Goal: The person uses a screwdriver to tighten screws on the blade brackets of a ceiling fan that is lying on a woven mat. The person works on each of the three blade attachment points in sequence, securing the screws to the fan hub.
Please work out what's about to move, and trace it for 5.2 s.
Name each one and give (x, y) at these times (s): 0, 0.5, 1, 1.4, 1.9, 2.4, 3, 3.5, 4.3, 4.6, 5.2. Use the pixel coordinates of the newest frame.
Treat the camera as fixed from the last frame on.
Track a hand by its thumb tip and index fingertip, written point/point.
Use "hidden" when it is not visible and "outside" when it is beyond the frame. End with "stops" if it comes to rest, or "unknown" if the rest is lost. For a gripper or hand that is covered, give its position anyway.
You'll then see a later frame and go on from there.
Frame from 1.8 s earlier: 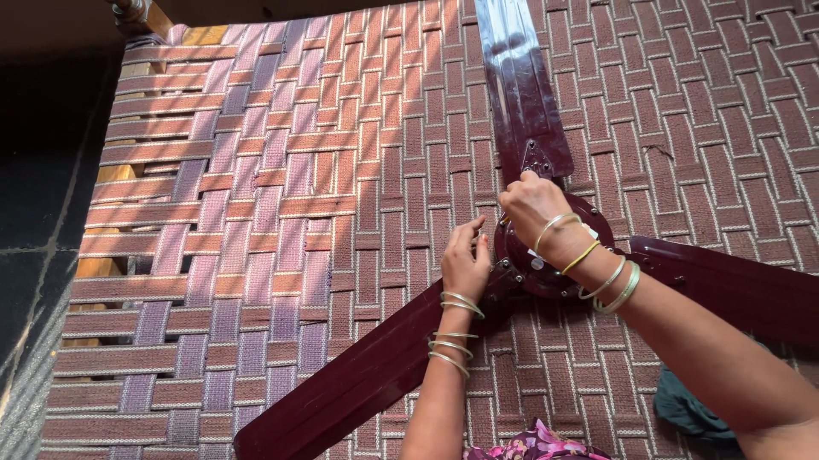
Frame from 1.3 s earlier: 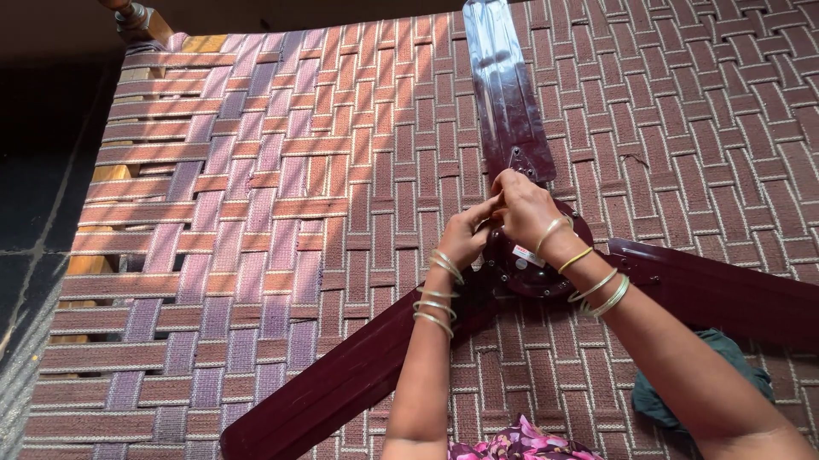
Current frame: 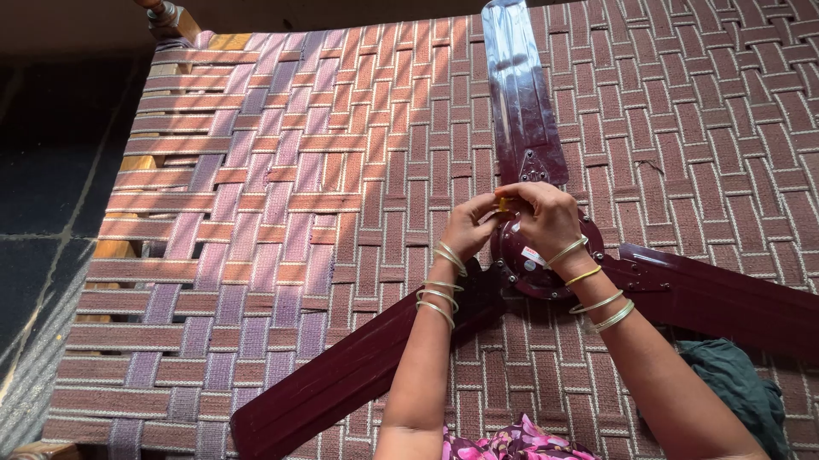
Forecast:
right hand: (510, 201)/(501, 189) (517, 199)/(507, 187) (516, 200)/(511, 189) (522, 196)/(519, 186) (524, 196)/(514, 187) stops

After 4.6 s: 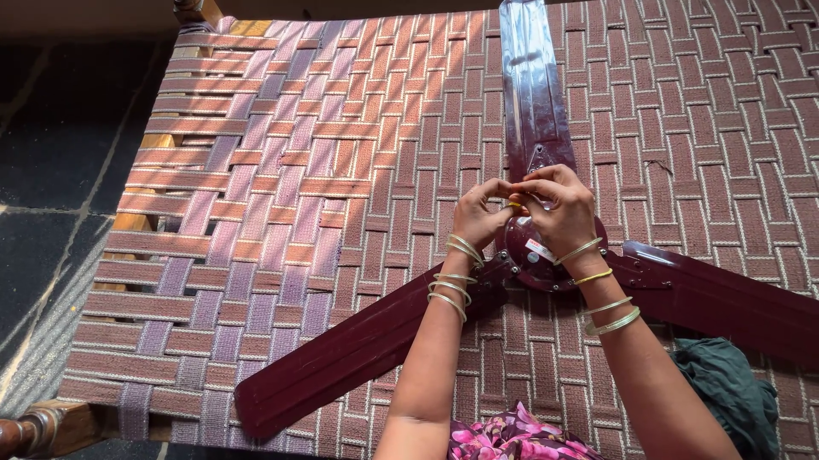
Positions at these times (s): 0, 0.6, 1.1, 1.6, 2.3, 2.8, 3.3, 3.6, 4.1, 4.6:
yellow screwdriver: (514, 204) (515, 200) (510, 202) (575, 205) (593, 295) (592, 292) (592, 268) (584, 249) (544, 212) (527, 205)
left hand: (516, 209)/(516, 193) (518, 209)/(515, 189) (523, 205)/(508, 196) (504, 223)/(505, 207) (507, 222)/(508, 215) (508, 222)/(515, 212) (504, 224)/(508, 220) (507, 222)/(504, 219) (501, 223)/(508, 221) (494, 224)/(502, 216)
right hand: (521, 193)/(518, 184) (523, 195)/(516, 182) (518, 194)/(512, 183) (609, 183)/(603, 178) (620, 270)/(614, 265) (622, 265)/(616, 259) (622, 257)/(621, 247) (611, 243)/(613, 231) (551, 207)/(556, 199) (530, 204)/(535, 191)

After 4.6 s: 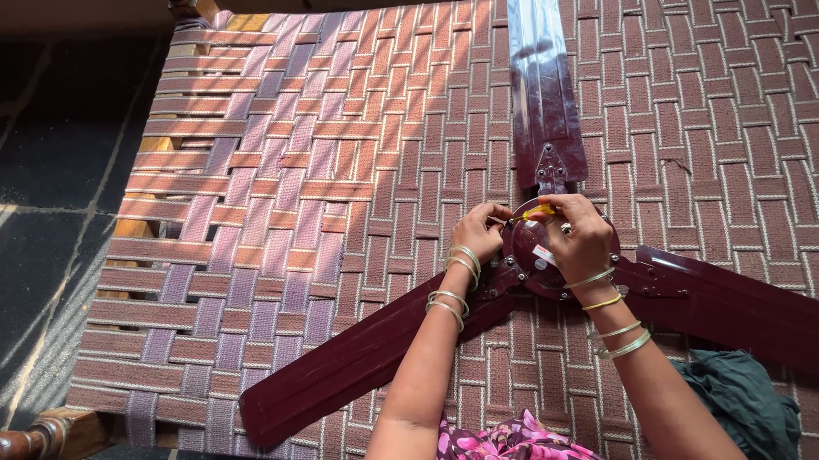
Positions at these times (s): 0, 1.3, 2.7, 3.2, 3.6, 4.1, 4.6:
yellow screwdriver: (535, 212) (523, 206) stops
left hand: (500, 227)/(509, 219) (519, 223)/(516, 208) (521, 209)/(516, 180) (514, 213)/(514, 178) (517, 211)/(518, 197) stops
right hand: (538, 211)/(543, 198) (522, 203)/(529, 192) (529, 209)/(523, 186) stops

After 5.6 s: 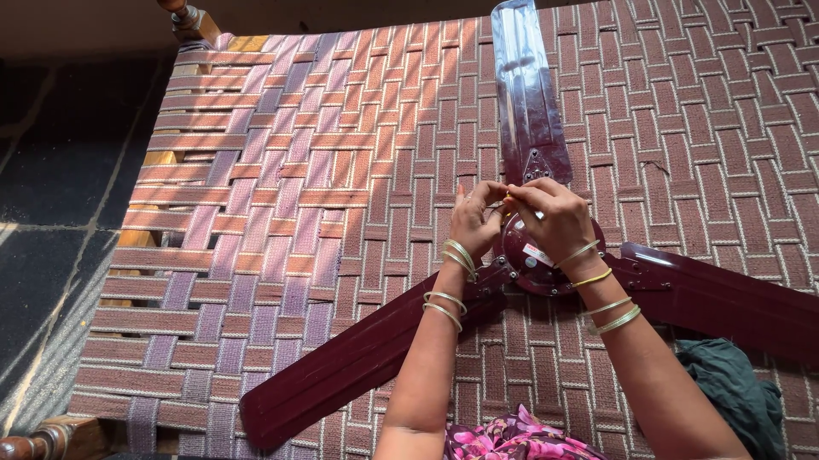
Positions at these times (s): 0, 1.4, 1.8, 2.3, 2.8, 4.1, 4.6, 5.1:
yellow screwdriver: (507, 201) (507, 200) (506, 203) (515, 202) (515, 209) (499, 218) stops
left hand: (505, 206)/(507, 193) (505, 206)/(508, 192) (505, 209)/(517, 194) (518, 204)/(529, 201) (489, 199)/(499, 191) (482, 240)/(478, 245) stops
right hand: (510, 201)/(512, 188) (509, 198)/(515, 186) (512, 200)/(512, 186) (514, 205)/(527, 198) (511, 208)/(525, 199) (518, 223)/(517, 212) (522, 220)/(529, 210) (511, 216)/(518, 216)

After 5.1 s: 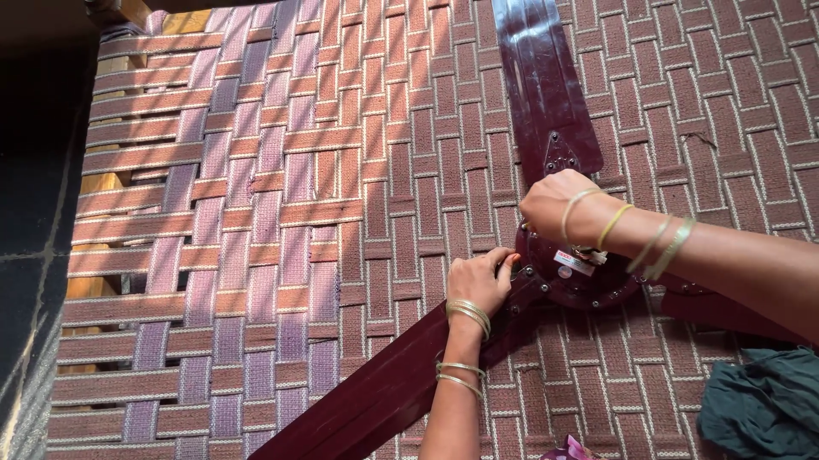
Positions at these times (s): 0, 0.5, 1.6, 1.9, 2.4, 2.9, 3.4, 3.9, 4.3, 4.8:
yellow screwdriver: (529, 225) (529, 226) (643, 182) (632, 183) (617, 180) (600, 179) (611, 177) (612, 176) (614, 174) (584, 171)
left hand: (515, 254)/(510, 253) (514, 257)/(510, 256) (517, 259)/(509, 251) (517, 259)/(508, 251) (518, 258)/(509, 250) (526, 250)/(528, 239) (608, 178)/(630, 155) (606, 175)/(622, 152) (613, 168)/(615, 150) (600, 177)/(583, 176)
right hand: (544, 220)/(551, 219) (528, 228)/(540, 224) (645, 176)/(662, 165) (640, 184)/(651, 161) (620, 178)/(632, 158) (609, 181)/(604, 164) (596, 175)/(599, 178) (597, 175)/(599, 180) (598, 177)/(611, 168) (598, 182)/(592, 174)

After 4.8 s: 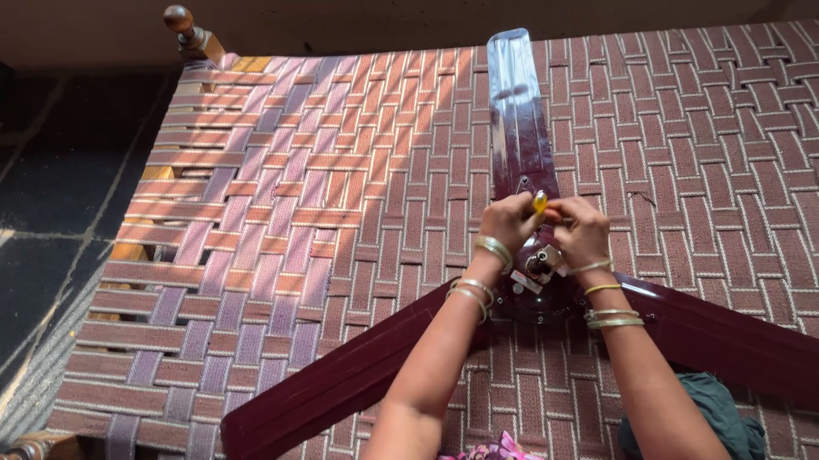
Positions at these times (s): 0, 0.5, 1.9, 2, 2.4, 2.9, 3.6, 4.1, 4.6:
yellow screwdriver: (540, 204) (535, 182) (569, 206) (570, 207) (560, 207) (547, 206) (559, 202) (551, 208) (552, 198)
left hand: (551, 209)/(538, 208) (524, 216)/(523, 213) (500, 240)/(491, 234) (500, 240)/(490, 234) (501, 240)/(490, 233) (510, 201)/(521, 181) (561, 208)/(567, 188) (554, 198)/(549, 189) (559, 201)/(552, 187)

